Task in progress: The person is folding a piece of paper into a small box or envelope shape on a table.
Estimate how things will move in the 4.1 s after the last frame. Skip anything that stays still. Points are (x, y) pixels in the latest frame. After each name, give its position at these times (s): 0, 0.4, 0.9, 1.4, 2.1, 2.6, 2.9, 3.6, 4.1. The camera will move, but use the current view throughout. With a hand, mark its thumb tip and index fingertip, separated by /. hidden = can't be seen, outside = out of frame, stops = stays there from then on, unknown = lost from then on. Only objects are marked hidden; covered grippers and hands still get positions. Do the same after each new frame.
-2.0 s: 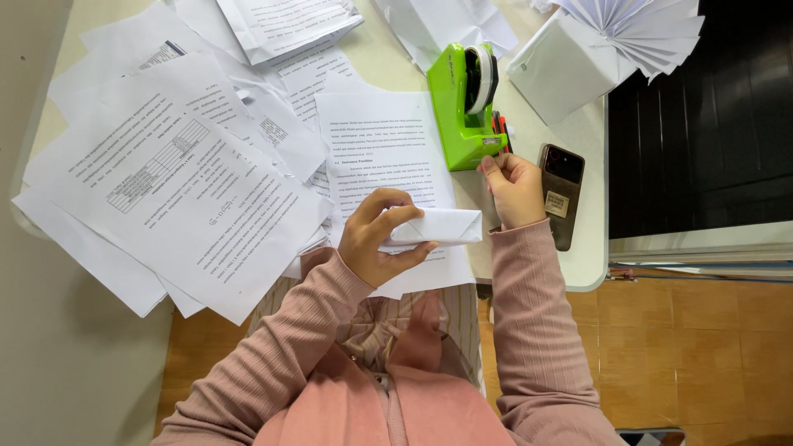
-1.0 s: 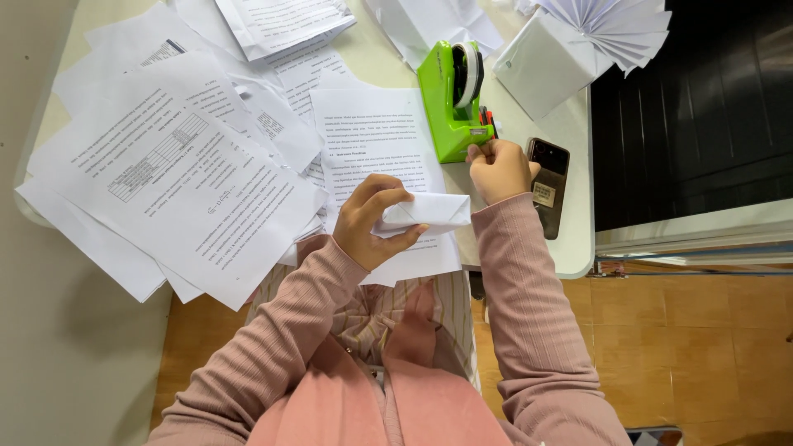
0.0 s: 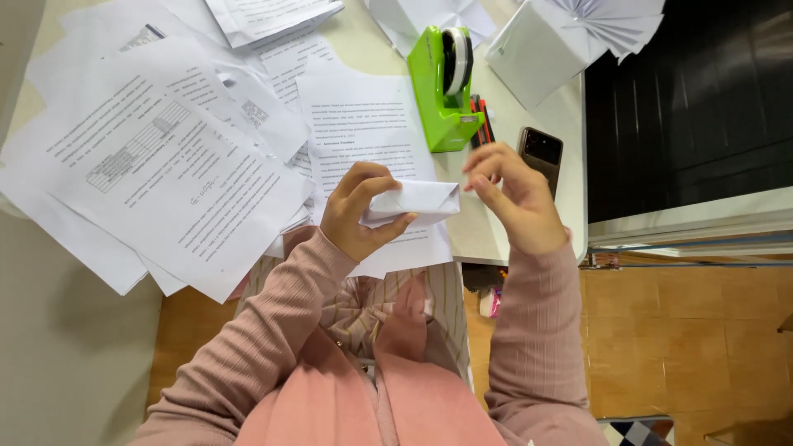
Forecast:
small white paper-wrapped box: (413, 199) (413, 196) (413, 197) (413, 196) (411, 196) (408, 196) (410, 194) (460, 190) (442, 218)
left hand: (412, 209)/(398, 187) (414, 208)/(401, 184) (409, 208)/(396, 184) (406, 206)/(397, 185) (408, 209)/(392, 188) (409, 208)/(387, 180) (411, 211)/(386, 169) (362, 210)/(397, 158) (346, 277)/(350, 235)
right hand: (471, 180)/(467, 189) (426, 224)/(421, 232) (412, 219)/(410, 240) (415, 206)/(410, 237) (415, 208)/(415, 242) (411, 225)/(432, 238) (452, 223)/(476, 205) (481, 216)/(501, 186) (473, 216)/(477, 190)

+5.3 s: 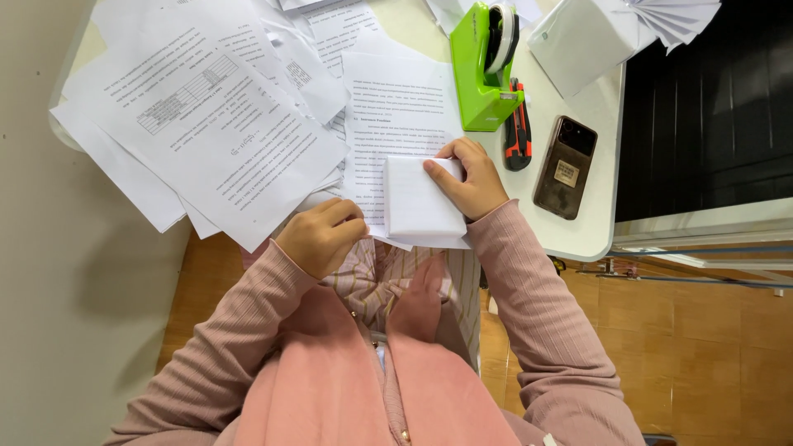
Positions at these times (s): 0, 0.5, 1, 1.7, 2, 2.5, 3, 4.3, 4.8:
small white paper-wrapped box: (424, 197) (414, 195) (405, 206) (396, 211) (399, 212) (404, 191) (413, 165) (413, 156) (416, 156)
printed white wrapping sheet: (403, 149) (406, 148) (405, 157) (397, 157) (396, 161) (403, 178) (413, 169) (405, 152) (410, 154)
left hand: (366, 225)/(358, 236) (358, 227)/(355, 239) (338, 233)/(336, 243) (370, 266)/(375, 224) (379, 251)/(383, 226) (398, 210)/(399, 196) (400, 167)/(400, 154) (402, 173)/(398, 167) (400, 172)/(397, 169)
right hand: (426, 163)/(438, 162) (431, 185)/(431, 150) (415, 290)/(421, 195) (404, 261)/(406, 204) (414, 258)/(410, 205) (433, 224)/(421, 180) (439, 179)/(422, 172) (515, 72)/(515, 86) (506, 127)/(503, 144)

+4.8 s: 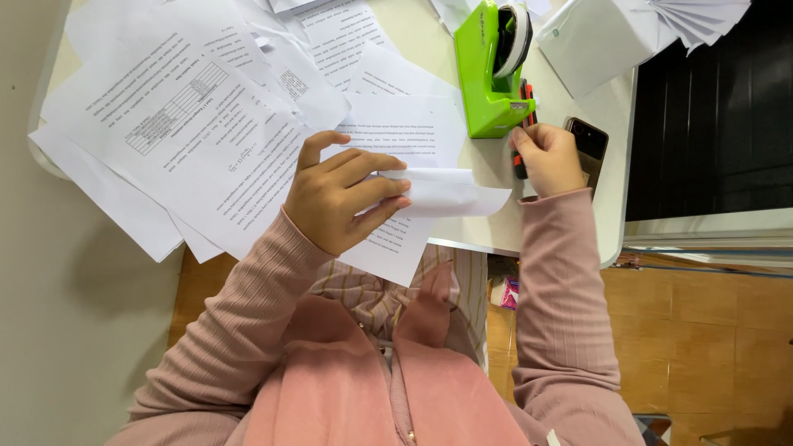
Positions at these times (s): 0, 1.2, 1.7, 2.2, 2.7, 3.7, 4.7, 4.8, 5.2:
small white paper-wrapped box: (423, 178) (416, 178) (418, 178) (422, 177) (422, 187) (435, 156) hidden hidden hidden
printed white wrapping sheet: (416, 175) (405, 176) (408, 175) (415, 176) (402, 184) (413, 160) (445, 191) (446, 195) (432, 185)
left hand: (406, 195)/(403, 192) (407, 196)/(399, 190) (406, 194)/(400, 192) (404, 191)/(400, 189) (404, 150)/(403, 157) (431, 115)/(413, 98) (425, 160)/(436, 161) (432, 160)/(434, 162) (414, 142)/(404, 145)
right hand: (513, 133)/(510, 149) (425, 178)/(450, 190) (422, 177)/(461, 184) (474, 187)/(506, 163) (446, 214)/(420, 201) (469, 177)/(435, 171) (469, 200)/(486, 160) (472, 192)/(503, 135) (472, 190)/(473, 175)

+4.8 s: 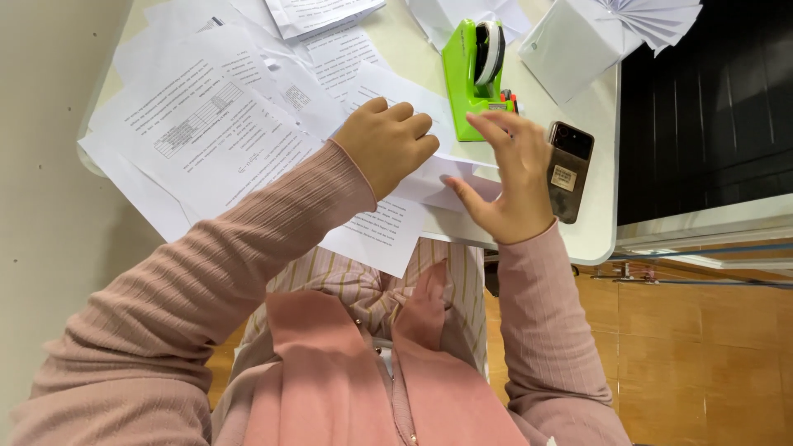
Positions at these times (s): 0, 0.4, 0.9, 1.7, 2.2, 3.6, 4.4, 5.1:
small white paper-wrapped box: hidden hidden hidden hidden hidden (407, 227) (407, 227) (405, 246)
printed white wrapping sheet: (425, 180) (413, 172) (422, 179) (437, 181) (435, 157) (418, 156) (409, 158) (403, 211)
left hand: (415, 151)/(415, 152) (398, 136)/(388, 138) (412, 181)/(423, 155) (425, 184)/(420, 157) (422, 192)/(434, 140) (386, 269)/(416, 197) (387, 274)/(413, 204) (398, 259)/(392, 216)
right hand: (447, 174)/(466, 117) (449, 175)/(448, 159) (450, 174)/(450, 160) (512, 196)/(522, 179) (469, 205)/(473, 203) (467, 153)/(474, 158) (465, 148)/(474, 155) (459, 221)/(463, 223)

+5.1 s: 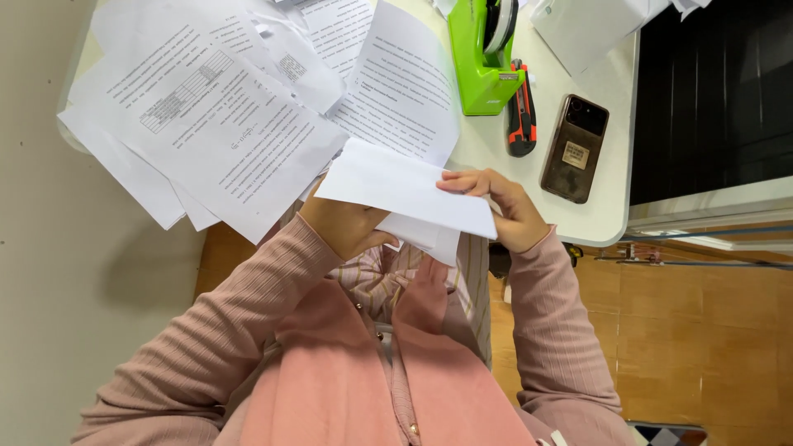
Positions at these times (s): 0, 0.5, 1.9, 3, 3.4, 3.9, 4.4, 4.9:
printed white wrapping sheet: (406, 192) (401, 203) (428, 194) (407, 193) (423, 194) (422, 191) (421, 187) (417, 186)
left hand: (401, 243)/(395, 197) (392, 230)/(374, 222) (408, 168)/(404, 167) (361, 165)/(345, 190) (420, 197)/(410, 185) (411, 198)/(406, 195) (405, 197)/(401, 199) (403, 197)/(401, 198)
right hand: (466, 203)/(470, 205) (413, 258)/(413, 221) (450, 216)/(452, 172) (467, 192)/(447, 191) (467, 192)/(448, 191) (484, 226)/(481, 203) (529, 58)/(516, 69) (520, 54)/(521, 72)

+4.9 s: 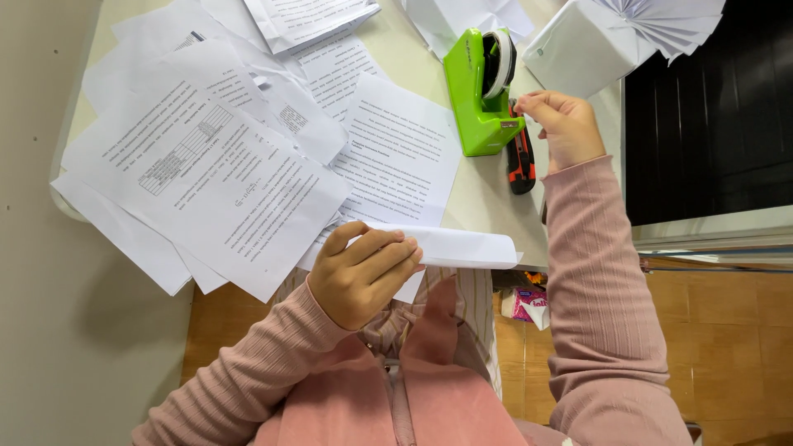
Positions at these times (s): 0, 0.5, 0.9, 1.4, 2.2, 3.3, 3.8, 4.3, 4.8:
printed white wrapping sheet: (434, 247) (440, 247) (441, 250) (438, 254) (427, 252) (430, 248) (443, 255) (444, 216) (498, 230)
left hand: (420, 259)/(417, 258) (426, 257)/(421, 256) (428, 258)/(421, 257) (426, 262)/(419, 258) (424, 261)/(423, 256) (425, 257)/(417, 262) (422, 259)/(417, 261) (392, 281)/(295, 235) (450, 265)/(419, 244)
right hand: (519, 100)/(520, 116) (505, 151)/(505, 164) (502, 144)/(500, 155) (505, 170)/(509, 181) (440, 253)/(459, 266) (438, 245)/(485, 248) (481, 261)/(488, 228) (492, 257)/(558, 196) (488, 270)/(586, 243)

